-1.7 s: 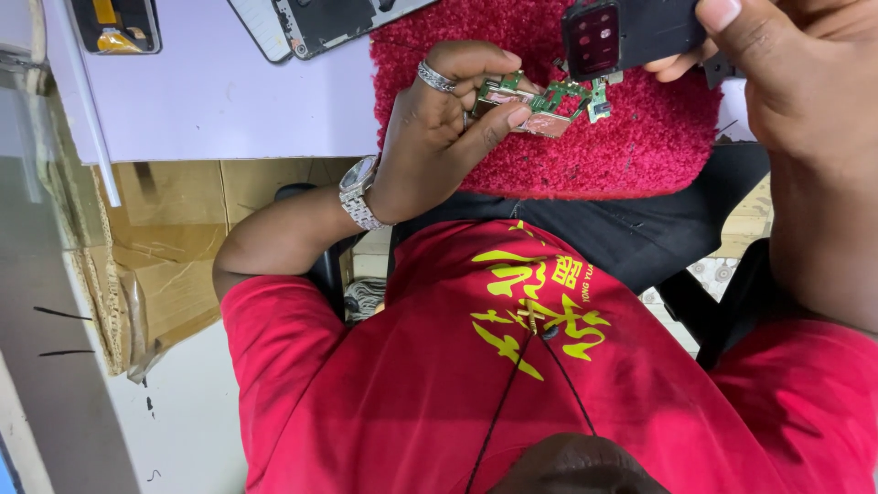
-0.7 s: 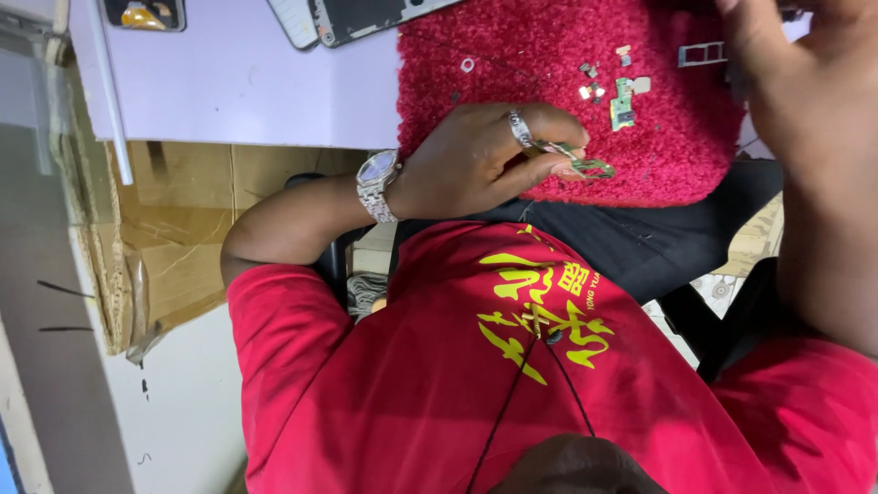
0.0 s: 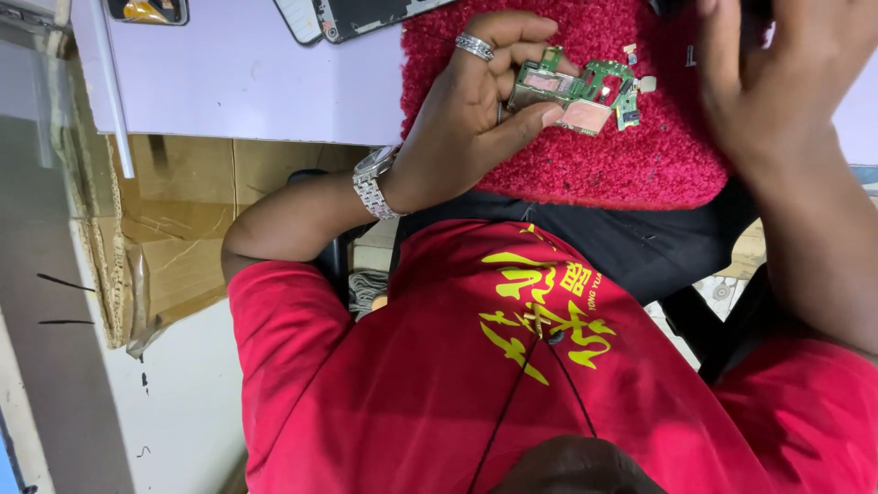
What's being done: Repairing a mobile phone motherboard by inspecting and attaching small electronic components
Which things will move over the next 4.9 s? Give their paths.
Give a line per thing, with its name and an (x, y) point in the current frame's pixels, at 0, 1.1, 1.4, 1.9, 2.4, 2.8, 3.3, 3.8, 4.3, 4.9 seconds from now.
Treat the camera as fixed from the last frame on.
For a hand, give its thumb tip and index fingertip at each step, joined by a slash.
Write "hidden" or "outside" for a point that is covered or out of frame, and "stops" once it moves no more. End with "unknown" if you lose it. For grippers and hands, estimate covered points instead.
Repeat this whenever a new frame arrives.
green phone motherboard: (573, 95) (567, 89) (566, 87) (578, 65) (557, 43) (558, 44) (561, 44) (558, 44) (569, 64) (534, 97)
small camera module with connector: (646, 84) (646, 84) (646, 84) (646, 84) (646, 84) (673, 65) hidden hidden hidden (585, 37)
left hand: (557, 113)/(549, 30) (563, 121)/(548, 27) (564, 120)/(549, 25) (527, 79)/(517, 28) (510, 60)/(492, 23) (514, 65)/outside (516, 64)/outside (513, 61)/(504, 9) (525, 64)/(513, 32) (535, 68)/(545, 40)

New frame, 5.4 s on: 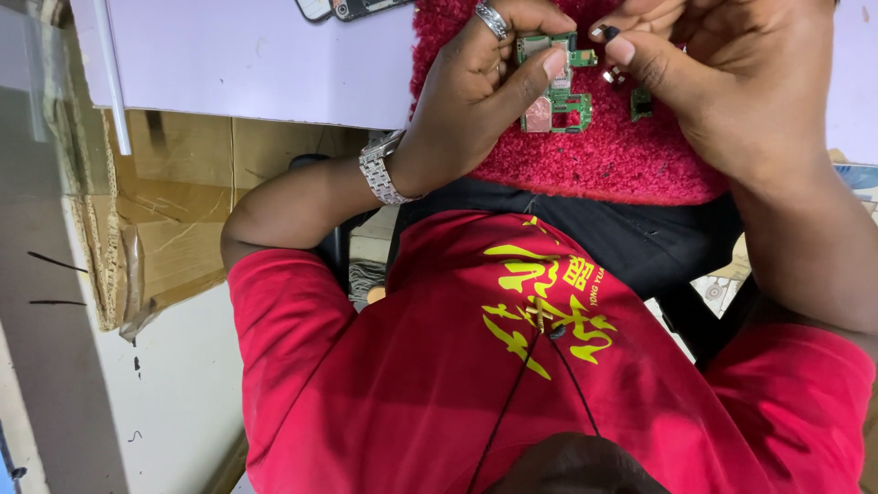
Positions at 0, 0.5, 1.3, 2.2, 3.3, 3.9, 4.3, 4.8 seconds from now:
green phone motherboard: (553, 84) (553, 85) (552, 83) (547, 91) (548, 72) (562, 75) (557, 65) (557, 20)
small camera module with connector: (605, 33) (593, 44) (582, 43) (575, 63) (692, 44) (701, 54) stops
left hand: (556, 57)/(564, 27) (557, 60)/(563, 31) (560, 66)/(566, 30) (559, 70)/(560, 45) (537, 46)/(542, 3) (533, 41)/(558, 37) (542, 60)/(552, 32) (527, 48)/outside
right hand: (605, 33)/(620, 21) (599, 36)/(603, 22) (589, 38)/(600, 36) (583, 60)/(595, 65) (707, 41)/(710, 57) (727, 52)/(701, 71) (783, 45)/(713, 63) (734, 44)/(702, 56)

